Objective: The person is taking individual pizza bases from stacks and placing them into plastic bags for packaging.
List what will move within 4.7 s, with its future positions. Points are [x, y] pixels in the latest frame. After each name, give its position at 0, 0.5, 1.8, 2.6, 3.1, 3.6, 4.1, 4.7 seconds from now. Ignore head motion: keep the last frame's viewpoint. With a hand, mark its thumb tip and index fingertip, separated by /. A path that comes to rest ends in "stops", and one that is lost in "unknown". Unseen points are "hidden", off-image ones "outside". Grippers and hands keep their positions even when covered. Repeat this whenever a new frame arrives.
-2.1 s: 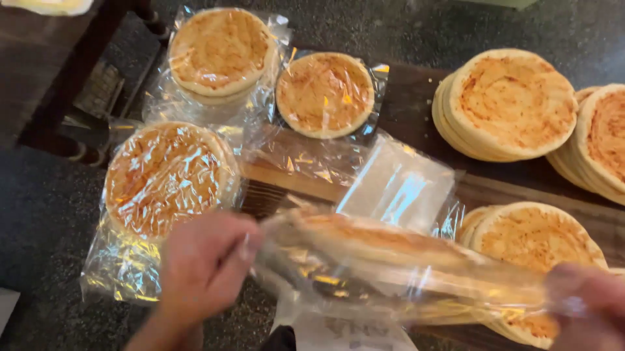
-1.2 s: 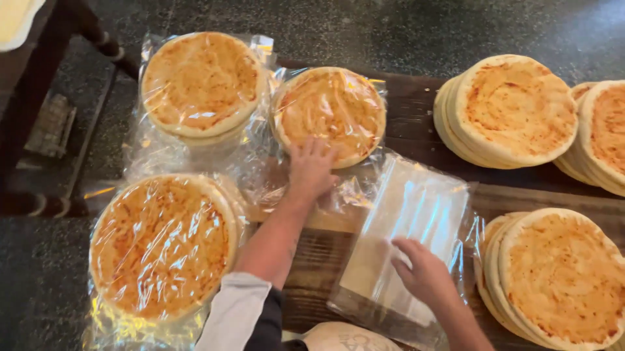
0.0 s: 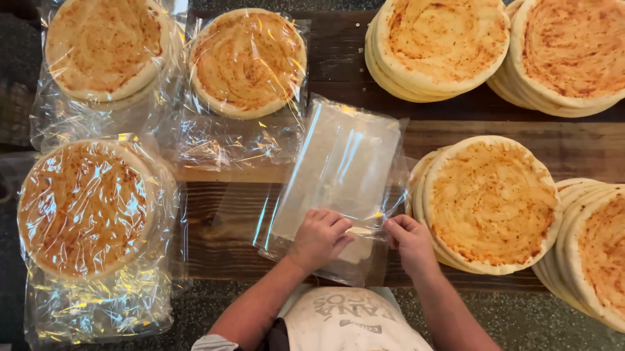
sauced pizza base: [492, 204] [492, 204] [492, 204] [492, 204] [492, 204] [493, 208] [477, 255] [322, 236]
clear plastic bag: [337, 190] [338, 196] [341, 202] [348, 174] [341, 190] [342, 185] [348, 177] [334, 161]
left hand: [353, 239]/[348, 229] [378, 254]/[363, 243] [335, 170]/[332, 168] [219, 121]/[241, 98] [309, 206]/[314, 204] [317, 235]/[322, 219] [324, 176]/[329, 175] [296, 198]/[298, 197]
right hand: [388, 222]/[387, 225] [366, 223]/[375, 235] [376, 263]/[381, 268] [525, 200]/[520, 198] [413, 215]/[416, 209] [523, 174]/[551, 168] [543, 246]/[538, 240] [362, 206]/[391, 178]

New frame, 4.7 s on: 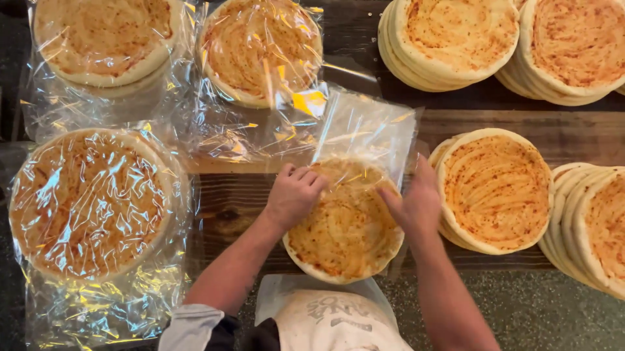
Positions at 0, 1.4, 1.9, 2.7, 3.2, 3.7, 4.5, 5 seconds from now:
sauced pizza base: [344, 222] [341, 173] [246, 24] [259, 42] stops
clear plastic bag: [356, 146] [355, 127] [256, 58] [258, 72] stops
clear plastic bag: hidden hidden hidden [353, 164] [362, 167] [368, 170] [361, 181] [374, 186]
left hand: [318, 185]/[320, 184] outside/[177, 23] [187, 109]/[190, 102] [352, 201]/[348, 191] [366, 188]/[364, 187] [400, 184]/[394, 187] [406, 244]/[385, 231] [370, 155]/[372, 160]
right hand: [384, 191]/[413, 162] [528, 32]/[522, 54] [360, 121]/[357, 111] [348, 146]/[359, 119] [420, 228]/[413, 228] [407, 244]/[399, 211] [396, 219]/[401, 232] [424, 242]/[424, 249]

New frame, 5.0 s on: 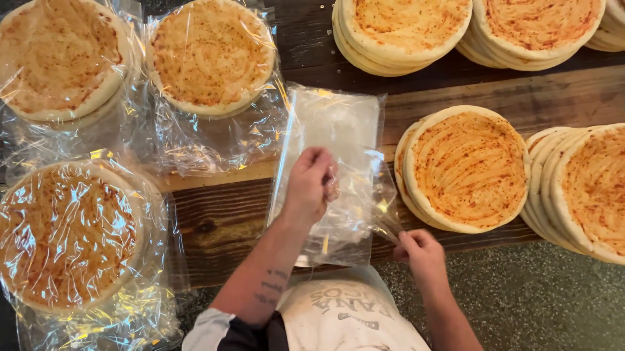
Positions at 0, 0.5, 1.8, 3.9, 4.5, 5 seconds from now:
sauced pizza base: [467, 169] [467, 169] hidden [192, 1] [212, 49] [210, 52]
clear plastic bag: [342, 185] [345, 174] [328, 161] [197, 14] [212, 78] [212, 85]
stack of clear plastic bags: [329, 175] [329, 175] [329, 175] [329, 175] [333, 174] [349, 163]
left hand: [331, 157]/[333, 162] [287, 148]/[293, 142] [326, 165]/[327, 159] [40, 64]/[43, 54] [243, 117]/[225, 97] [318, 208]/[314, 207]
right hand: [402, 234]/[403, 241] [425, 196]/[436, 200] unknown

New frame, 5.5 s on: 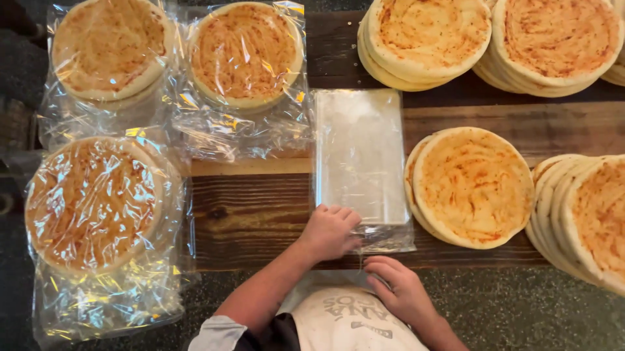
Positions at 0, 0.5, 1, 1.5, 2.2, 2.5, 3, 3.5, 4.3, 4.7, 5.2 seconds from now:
clear plastic bag: [361, 168] [355, 169] [358, 164] [346, 185] [438, 184] [437, 159] [413, 150] [365, 162] [356, 164] [348, 162] [346, 154]
left hand: [355, 236]/[351, 226] [352, 224]/[349, 221] [331, 230]/[330, 196] [334, 212]/[321, 176] [376, 184]/[376, 189] [366, 169]/[350, 185] [435, 169]/[433, 141] [392, 202]/[390, 207] [313, 180]/[321, 169] [332, 186]/[343, 181] [325, 182]/[329, 179]
right hand: [370, 278]/[367, 272] [350, 230]/[358, 221] [357, 215]/[369, 197] [304, 275]/[325, 283] [553, 194]/[518, 170] [483, 189]/[477, 196] [435, 204]/[435, 218] [399, 203]/[390, 219] [399, 210]/[406, 212] [403, 224]/[411, 226] [480, 164]/[513, 145]

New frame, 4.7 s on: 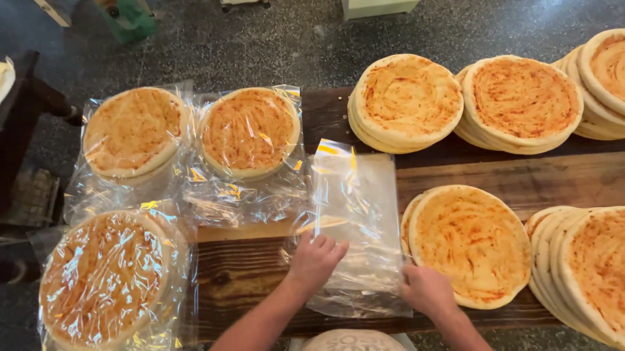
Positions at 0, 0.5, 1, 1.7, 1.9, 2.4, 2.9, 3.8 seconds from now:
sauced pizza base: [469, 246] [468, 248] [526, 284] [365, 266] [371, 266] [372, 274] [387, 246] [262, 75]
clear plastic bag: [347, 224] [343, 216] [349, 196] [348, 190] [348, 187] [358, 217] [387, 254] [277, 76]
left hand: [333, 249]/[343, 244] [327, 243]/[330, 240] [352, 218]/[351, 213] [335, 231]/[334, 231] [314, 236]/[312, 226] [306, 278]/[303, 279] [343, 308]/[347, 324] [63, 72]/[77, 100]
right hand: [405, 285]/[413, 286] [473, 222]/[502, 202] [604, 301]/[600, 285] [388, 233]/[416, 205] [388, 209]/[398, 208] [431, 260]/[434, 260] [478, 293]/[470, 278] [404, 51]/[407, 62]

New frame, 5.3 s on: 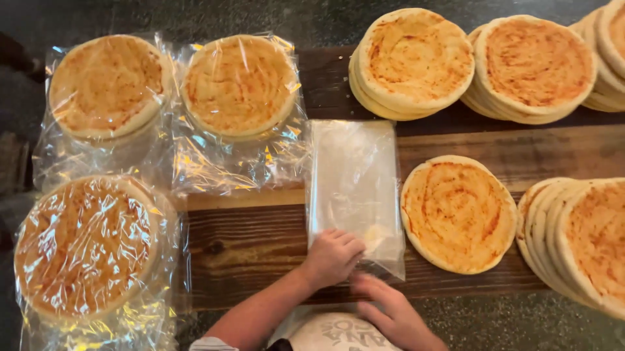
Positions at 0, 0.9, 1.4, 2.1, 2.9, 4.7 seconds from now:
sauced pizza base: [458, 214] [458, 214] [458, 214] [458, 214] [458, 214] [552, 273]
clear plastic bag: [355, 198] [355, 200] [335, 235] [390, 230] [363, 195] [365, 180]
left hand: [363, 251]/[358, 252] [339, 262]/[329, 220] [340, 244]/[328, 208] [368, 192]/[366, 185] [392, 234]/[396, 241] [373, 204]/[368, 204]
right hand: [357, 306]/[350, 289] [354, 241]/[360, 240] [340, 345]/[353, 348] [484, 229]/[479, 232] [405, 232]/[406, 254] outside

